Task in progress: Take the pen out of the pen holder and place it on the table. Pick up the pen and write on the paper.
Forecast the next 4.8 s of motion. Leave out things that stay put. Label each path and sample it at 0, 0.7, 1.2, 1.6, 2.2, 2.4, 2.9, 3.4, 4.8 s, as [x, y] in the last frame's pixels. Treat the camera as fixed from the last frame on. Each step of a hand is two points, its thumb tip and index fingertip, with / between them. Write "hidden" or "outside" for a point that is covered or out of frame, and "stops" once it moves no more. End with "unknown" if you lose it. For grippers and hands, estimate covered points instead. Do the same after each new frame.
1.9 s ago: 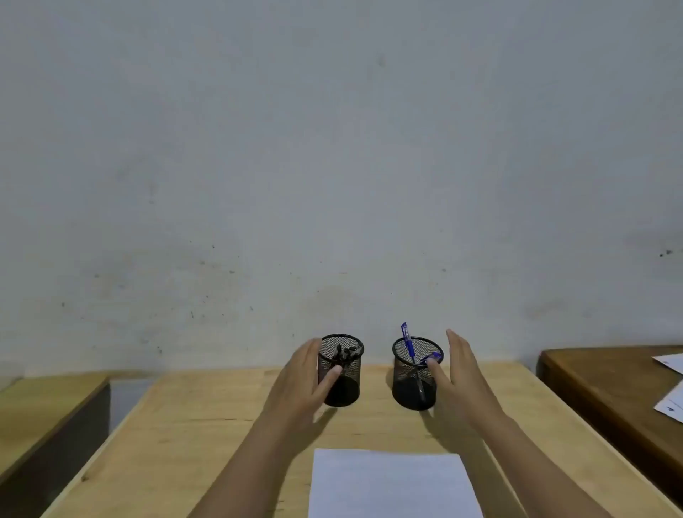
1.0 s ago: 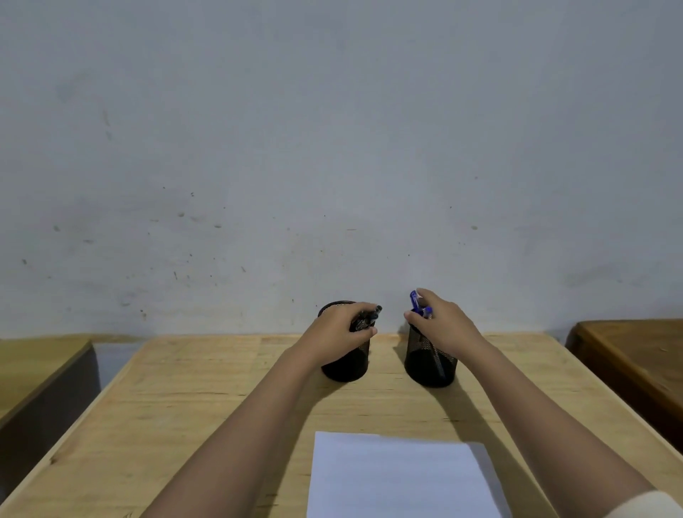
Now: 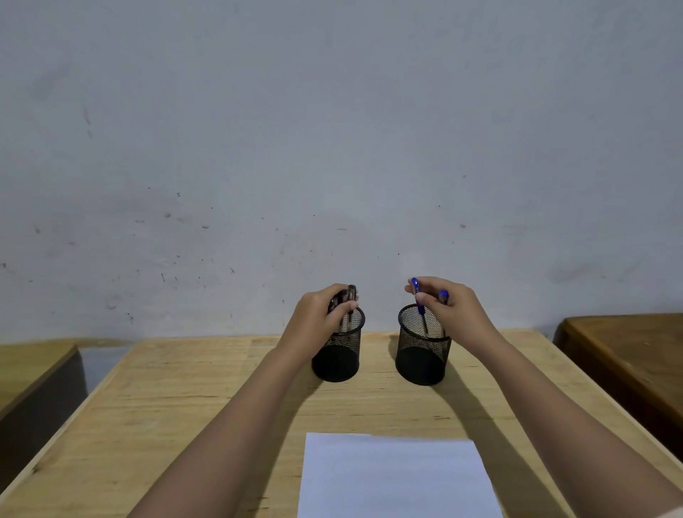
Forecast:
black gel pen: hidden hidden hidden [327, 391] [318, 393] [320, 391] [345, 357] [378, 361] [416, 406]
black gel pen: hidden hidden hidden [318, 403] [294, 430] stops
black gel pen: hidden hidden hidden [309, 411] [288, 437] stops
black gel pen: [348, 311] [330, 368] [325, 384] [334, 387] [321, 391] stops
pair of blue gel pens: [430, 310] [434, 364] [441, 396] [448, 400] [459, 395] stops
pen cap with black clip: hidden hidden hidden hidden hidden hidden hidden [319, 377] [242, 438]
left hand: [355, 300]/[354, 293] [349, 364]/[355, 354] [363, 398]/[367, 387] [364, 420]/[362, 379] [260, 432]/[242, 395] [260, 432]/[241, 395] [274, 417]/[271, 408] [324, 383]/[325, 370] [309, 478]/[310, 456]
right hand: [419, 294]/[408, 283] [419, 373]/[398, 366] [411, 400]/[402, 392] [404, 416]/[397, 386] [341, 397]/[329, 394] [343, 395]/[327, 395] [339, 373]/[342, 363] [359, 366]/[365, 362] [385, 401]/[387, 398]

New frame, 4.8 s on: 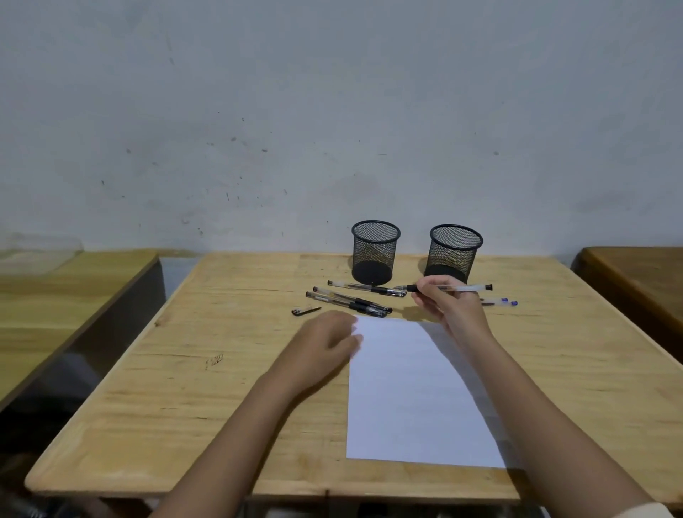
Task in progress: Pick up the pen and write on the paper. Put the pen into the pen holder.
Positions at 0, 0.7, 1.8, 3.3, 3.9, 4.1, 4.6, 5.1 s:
black gel pen: [444, 288] [402, 295] [390, 297] [393, 295] [414, 295] [409, 295] [429, 277] [418, 283]
pen cap with black clip: [305, 311] [305, 311] [305, 311] [305, 311] [305, 311] [305, 311] [308, 311] [340, 298]
left hand: [358, 333]/[358, 323] [384, 361]/[373, 325] [378, 358]/[366, 324] [378, 357]/[366, 323] [378, 358]/[367, 323] [380, 358]/[367, 324] [305, 303]/[296, 298] [340, 305]/[343, 296]
right hand: [418, 285]/[420, 283] [371, 304]/[390, 300] [362, 310]/[377, 306] [367, 310]/[378, 301] [378, 303]/[398, 302] [376, 291]/[389, 289] [407, 280]/[407, 274] [390, 291]/[391, 286]

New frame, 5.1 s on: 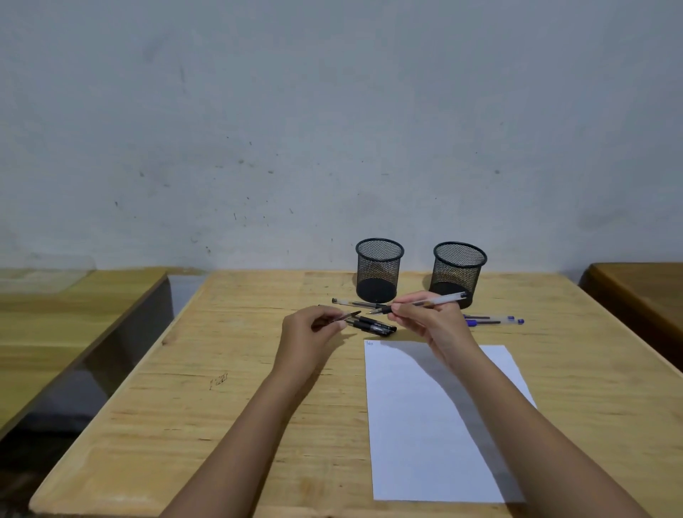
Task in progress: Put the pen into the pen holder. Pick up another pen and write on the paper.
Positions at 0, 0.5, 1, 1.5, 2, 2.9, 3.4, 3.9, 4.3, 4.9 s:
black gel pen: [420, 303] [418, 301] [389, 287] [425, 240] [407, 241] [380, 265] stops
black gel pen: [365, 321] [365, 321] [365, 321] [365, 321] [365, 321] [348, 313] [353, 280] [388, 272] [473, 245] [422, 308]
pen cap with black clip: [344, 317] [369, 306] [353, 291] [436, 215] [418, 229] hidden hidden hidden hidden hidden
pen cap with black clip: hidden hidden hidden hidden hidden hidden hidden [355, 291] [306, 302] [326, 334]
left hand: [344, 324]/[347, 315] [369, 310]/[373, 304] [342, 295]/[345, 287] [366, 228]/[368, 220] [379, 259]/[364, 244] [321, 319]/[292, 301] [316, 331]/[289, 312] [348, 293]/[355, 287] [302, 300]/[309, 306] [331, 329]/[334, 324]
right hand: [393, 310]/[394, 305] [391, 306]/[391, 298] [397, 291]/[400, 278] [406, 265]/[413, 258] [390, 245]/[391, 247] [361, 306]/[356, 309] [355, 294]/[355, 288] [370, 282]/[377, 272] [454, 249]/[461, 247] [410, 291]/[397, 305]

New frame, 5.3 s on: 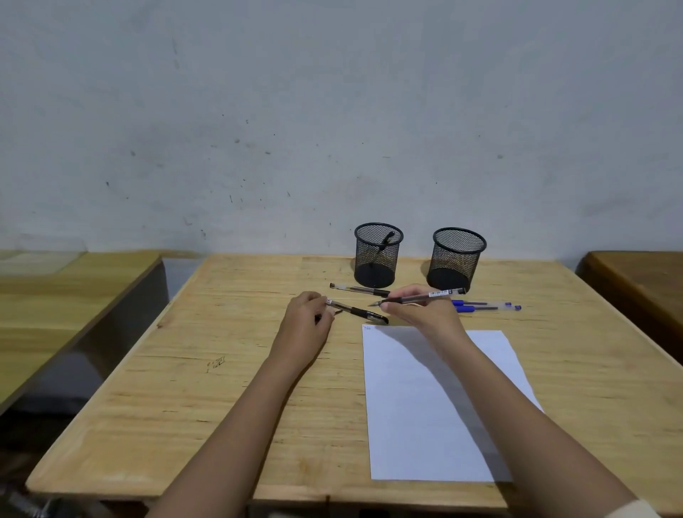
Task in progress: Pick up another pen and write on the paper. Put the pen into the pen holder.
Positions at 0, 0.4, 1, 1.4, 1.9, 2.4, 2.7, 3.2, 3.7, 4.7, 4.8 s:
black gel pen: [417, 298] [407, 299] [407, 302] [403, 301] [408, 300] [407, 301] [406, 300] [407, 298] [430, 295] [437, 277] [439, 277]
pen cap with black clip: [330, 314] [326, 316] [326, 316] [326, 316] [326, 316] [326, 316] [326, 316] [326, 316] [342, 308] [382, 288] [385, 288]
left hand: [330, 306]/[327, 297] [372, 350]/[367, 322] [371, 352]/[367, 322] [370, 351]/[367, 322] [371, 351]/[368, 322] [371, 351]/[368, 322] [371, 351]/[367, 322] [371, 351]/[368, 321] [347, 325]/[347, 305] [382, 294]/[385, 285] [387, 293]/[389, 284]
right hand: [382, 308]/[388, 301] [375, 309]/[385, 305] [377, 317]/[395, 312] [374, 316]/[391, 312] [377, 315]/[389, 312] [377, 313]/[393, 312] [378, 315]/[393, 311] [380, 313]/[395, 311] [390, 294]/[404, 294] [403, 288]/[406, 280] [405, 286]/[408, 278]

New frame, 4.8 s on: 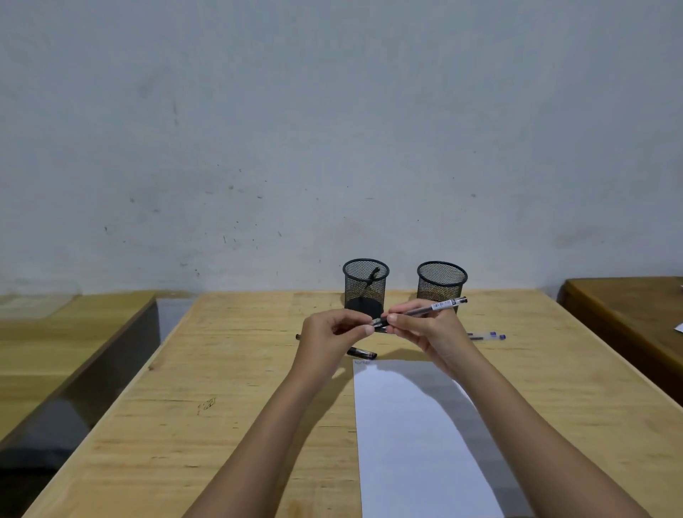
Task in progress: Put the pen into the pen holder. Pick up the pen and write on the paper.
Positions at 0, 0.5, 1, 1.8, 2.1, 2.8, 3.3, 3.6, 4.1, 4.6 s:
black gel pen: [418, 312] [395, 307] [390, 278] [396, 256] [384, 270] [372, 284] stops
black gel pen: [349, 350] [349, 350] [349, 350] [349, 350] [349, 350] [331, 345] [347, 312] [380, 309] [403, 312] [401, 309]
pen cap with black clip: [370, 324] [360, 312] [376, 247] [415, 241] hidden hidden hidden hidden hidden hidden
pen cap with black clip: hidden hidden hidden hidden hidden hidden hidden [344, 318] [365, 324] [363, 322]
left hand: [373, 327]/[374, 320] [354, 317]/[354, 308] [370, 251]/[367, 236] [369, 283]/[357, 262] [368, 283]/[356, 262] [307, 338]/[286, 326] [298, 352]/[277, 331] [338, 326]/[337, 315] [358, 330]/[362, 321] [357, 325]/[361, 318]
right hand: [389, 321]/[391, 313] [406, 307]/[406, 297] [391, 303]/[393, 295] [382, 259]/[383, 259] [381, 268]/[380, 262] [342, 345]/[347, 350] [346, 326]/[343, 314] [364, 318]/[372, 311] [384, 323]/[389, 316] [382, 320]/[387, 311]

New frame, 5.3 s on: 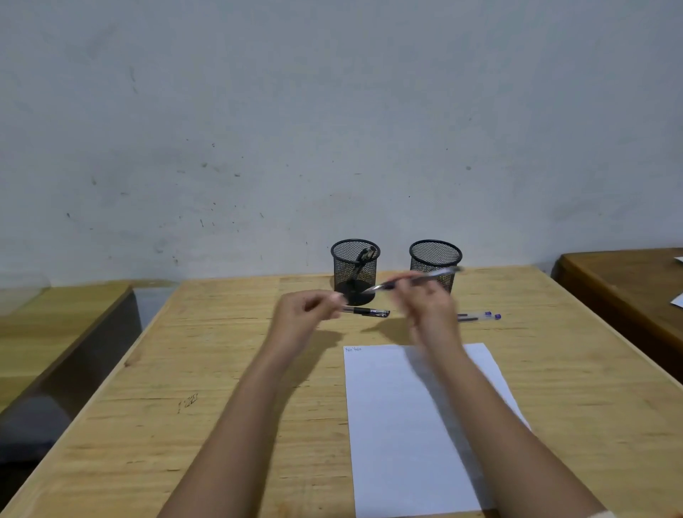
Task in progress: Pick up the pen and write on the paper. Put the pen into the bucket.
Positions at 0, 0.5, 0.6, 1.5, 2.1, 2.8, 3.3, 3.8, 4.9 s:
black gel pen: [414, 280] [436, 309] [436, 309] [401, 318] [397, 319] [400, 316] [398, 319] [403, 320] [467, 293]
pen cap with black clip: [336, 301] [313, 336] [314, 336] [307, 342] [307, 342] [307, 342] [307, 342] [307, 342] [415, 293]
left hand: [333, 299]/[340, 301] [317, 334]/[318, 329] [317, 334]/[318, 329] [354, 367]/[349, 340] [354, 366]/[351, 340] [355, 367]/[351, 341] [354, 366]/[351, 340] [342, 353]/[338, 332] [413, 301]/[416, 292]
right hand: [402, 284]/[407, 277] [407, 312]/[420, 308] [409, 307]/[421, 309] [364, 323]/[375, 320] [366, 338]/[383, 333] [367, 338]/[383, 333] [367, 337]/[382, 333] [370, 330]/[385, 330] [436, 297]/[435, 289]

